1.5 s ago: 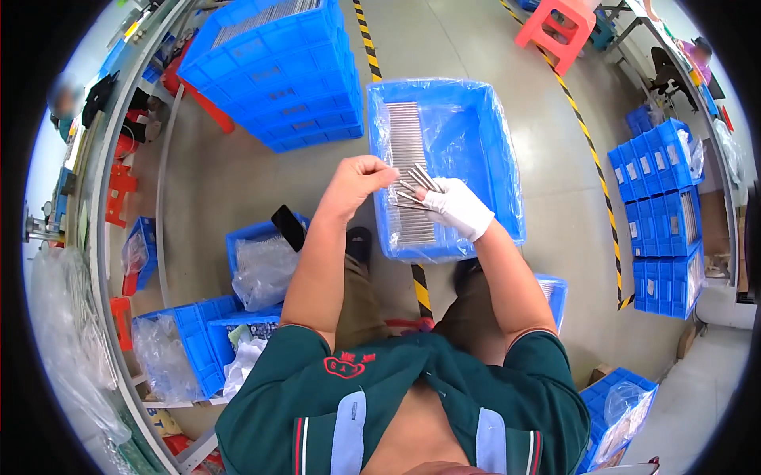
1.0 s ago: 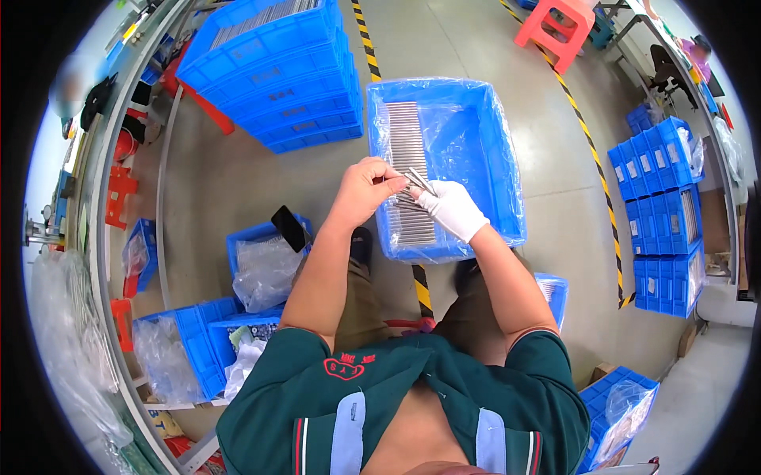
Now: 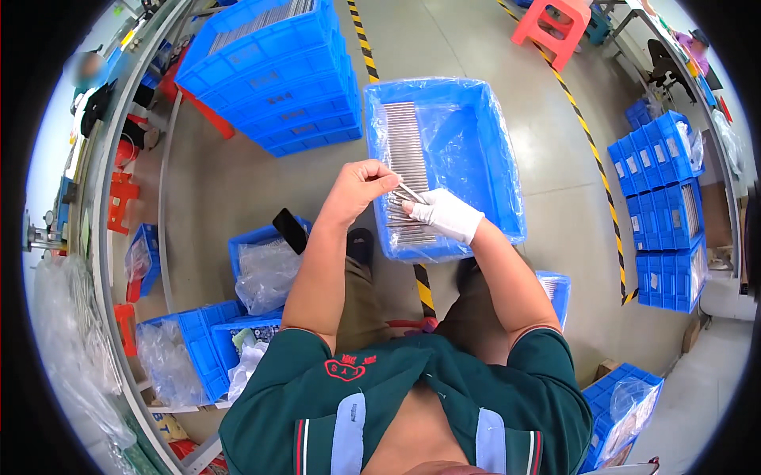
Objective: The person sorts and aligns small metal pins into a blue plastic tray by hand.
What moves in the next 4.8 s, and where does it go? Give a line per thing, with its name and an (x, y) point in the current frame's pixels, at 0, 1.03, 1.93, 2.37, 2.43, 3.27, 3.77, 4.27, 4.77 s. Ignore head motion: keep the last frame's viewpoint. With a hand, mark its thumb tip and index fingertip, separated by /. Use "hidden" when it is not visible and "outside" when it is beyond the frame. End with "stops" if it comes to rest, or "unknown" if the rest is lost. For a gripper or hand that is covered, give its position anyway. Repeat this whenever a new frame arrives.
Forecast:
bunch of metal pins: (410, 201) (423, 178) (408, 188) (440, 167) (437, 168) (428, 172) (433, 173) (428, 184) (428, 185)
left hand: (396, 180)/(397, 181) (421, 168)/(433, 161) (405, 153)/(403, 157) (395, 156)/(403, 165) (398, 158)/(405, 166) (406, 164)/(410, 166) (401, 159)/(404, 163) (408, 175)/(409, 178) (410, 177)/(412, 178)
right hand: (404, 206)/(409, 219) (422, 151)/(421, 157) (400, 201)/(398, 208) (434, 172)/(432, 182) (433, 174)/(434, 181) (430, 177)/(439, 181) (430, 178)/(433, 180) (427, 186)/(425, 192) (427, 185)/(425, 194)

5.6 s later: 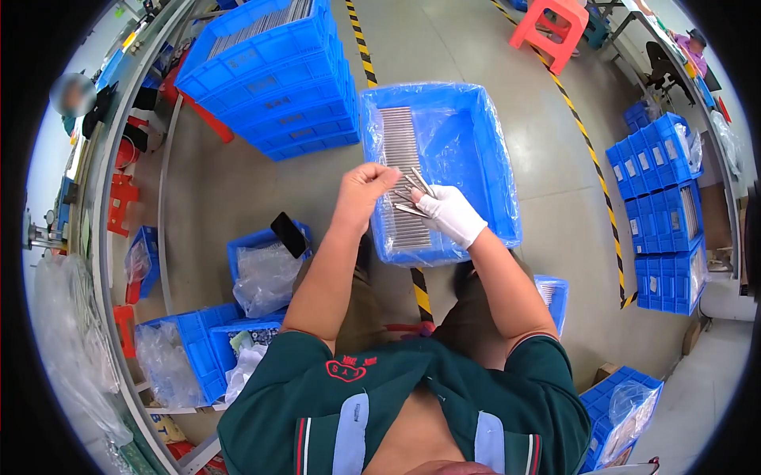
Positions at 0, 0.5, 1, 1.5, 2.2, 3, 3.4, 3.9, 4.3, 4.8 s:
bunch of metal pins: (414, 195) (413, 202) (410, 209) (406, 210) (395, 120) (390, 118) (396, 114) hidden hidden hidden
left hand: (400, 176)/(402, 177) (402, 184)/(403, 185) (399, 184)/(401, 184) (387, 178)/(388, 180) (370, 165)/(376, 174) (360, 171)/(369, 180) (358, 171)/(367, 179) (362, 172)/(371, 180) (364, 170)/(373, 178) (369, 170)/(378, 178)
right hand: (413, 192)/(413, 206) (409, 199)/(406, 213) (404, 209)/(406, 222) (403, 208)/(406, 221) (404, 127)/(404, 122) (393, 118)/(397, 118) (410, 112)/(408, 107) (395, 113)/(392, 114) (430, 114)/(427, 110) (408, 120)/(419, 111)

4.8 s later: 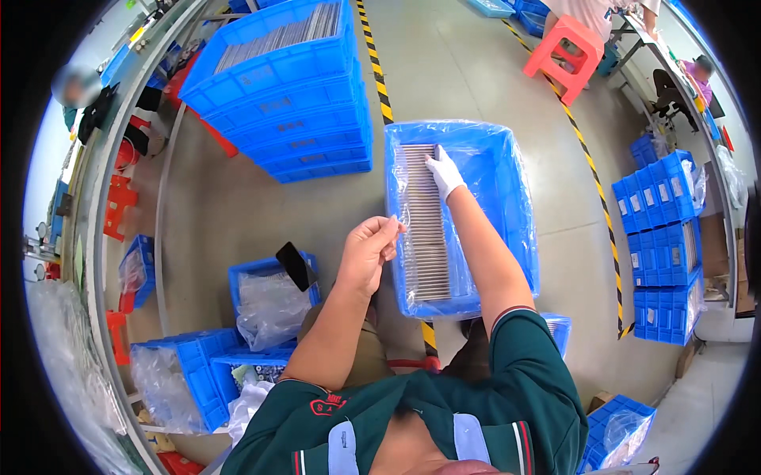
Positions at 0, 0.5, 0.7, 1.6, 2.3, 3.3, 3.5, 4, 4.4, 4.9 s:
bunch of metal pins: hidden hidden hidden hidden hidden (512, 352) (532, 360) (589, 267) (485, 210) (433, 237)
left hand: (389, 220)/(398, 229) (389, 220)/(397, 229) (391, 213)/(399, 223) (425, 260)/(417, 260) (407, 256)/(401, 262) (402, 266)/(396, 268) (423, 267)/(417, 267) (390, 212)/(399, 223) (390, 198)/(400, 208) (400, 196)/(411, 202)
right hand: (421, 156)/(431, 145) (422, 153)/(431, 141) (438, 152)/(445, 140) (530, 393)/(526, 394) (521, 336)/(524, 339) (516, 351)/(516, 353) (526, 362)/(524, 360) (595, 265)/(578, 264) (491, 205)/(474, 218) (439, 231)/(431, 243)

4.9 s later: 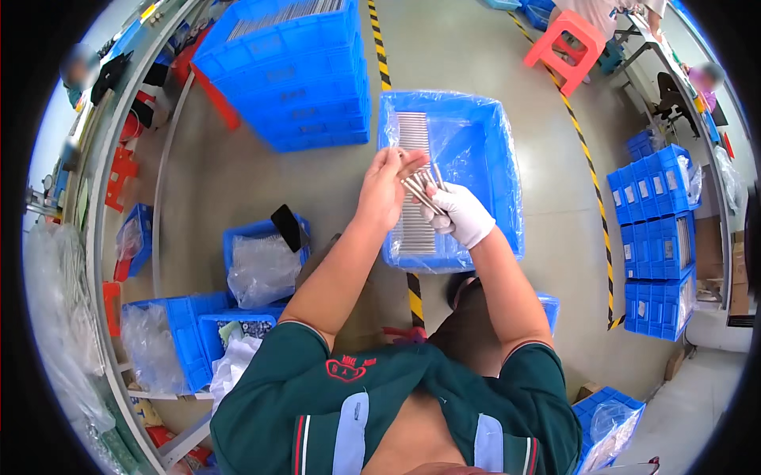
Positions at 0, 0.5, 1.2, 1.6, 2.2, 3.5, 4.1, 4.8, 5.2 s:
bunch of metal pins: (424, 190) (413, 191) (422, 175) (423, 176) (417, 186) (413, 190) (413, 203) (409, 209) (402, 215)
left hand: (395, 150)/(406, 157) (391, 153)/(403, 161) (392, 170)/(396, 178) (386, 168)/(390, 173) (388, 172)/(390, 174) (405, 179)/(405, 184) (400, 183)/(401, 186) (402, 187)/(403, 192) (394, 184)/(394, 186)
right hand: (431, 184)/(423, 197) (415, 190)/(415, 199) (421, 181)/(424, 178) (422, 182)/(423, 178) (414, 187)/(412, 191) (412, 192)/(424, 194) (414, 193)/(412, 209) (408, 198)/(409, 219) (402, 206)/(407, 225)

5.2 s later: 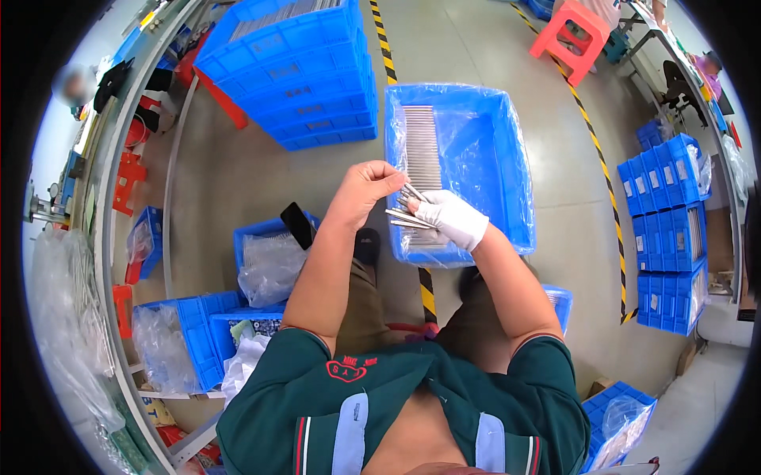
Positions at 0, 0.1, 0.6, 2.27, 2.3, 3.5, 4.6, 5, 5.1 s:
bunch of metal pins: (411, 208) (412, 209) (437, 180) (422, 186) (426, 183) (444, 168) (444, 173) (438, 184) (439, 185)
left hand: (402, 177)/(402, 179) (403, 180)/(404, 181) (386, 149)/(392, 155) (399, 148)/(398, 155) (398, 146)/(400, 155) (415, 164)/(420, 175) (423, 172)/(421, 178) stops
right hand: (410, 199)/(417, 218) (409, 201)/(417, 220) (444, 174)/(426, 197) (419, 192)/(413, 205) (425, 188)/(419, 201) (447, 174)/(453, 167) (442, 179)/(446, 174) (437, 186)/(434, 191) (437, 185)/(433, 192)

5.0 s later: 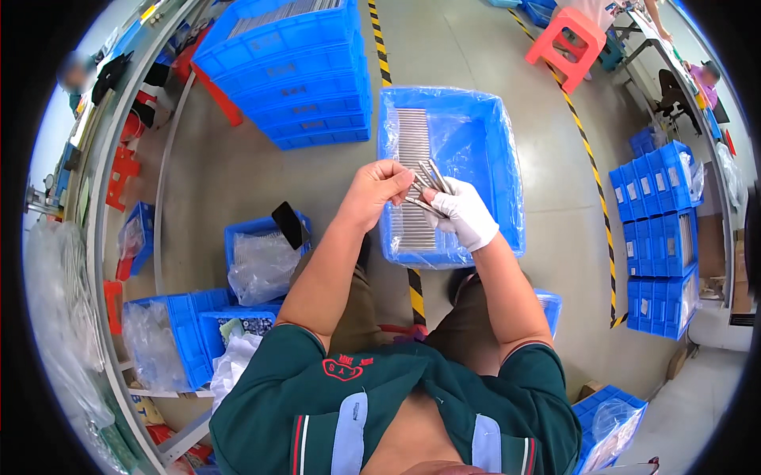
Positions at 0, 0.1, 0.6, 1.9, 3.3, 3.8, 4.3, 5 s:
bunch of metal pins: (429, 186) (430, 187) (427, 188) (422, 200) (423, 204) (417, 209) (414, 214) (443, 181)
left hand: (411, 173)/(411, 180) (412, 175)/(410, 182) (406, 176)/(405, 182) (408, 184)/(406, 187) (412, 180)/(414, 181) (406, 180)/(407, 181) (405, 186)/(407, 186) (385, 155)/(389, 163)
right hand: (428, 188)/(426, 193) (428, 187)/(425, 194) (424, 190)/(423, 198) (422, 195)/(415, 205) (420, 198)/(417, 212) (412, 207)/(414, 223) (409, 211)/(411, 222) (440, 192)/(443, 187)

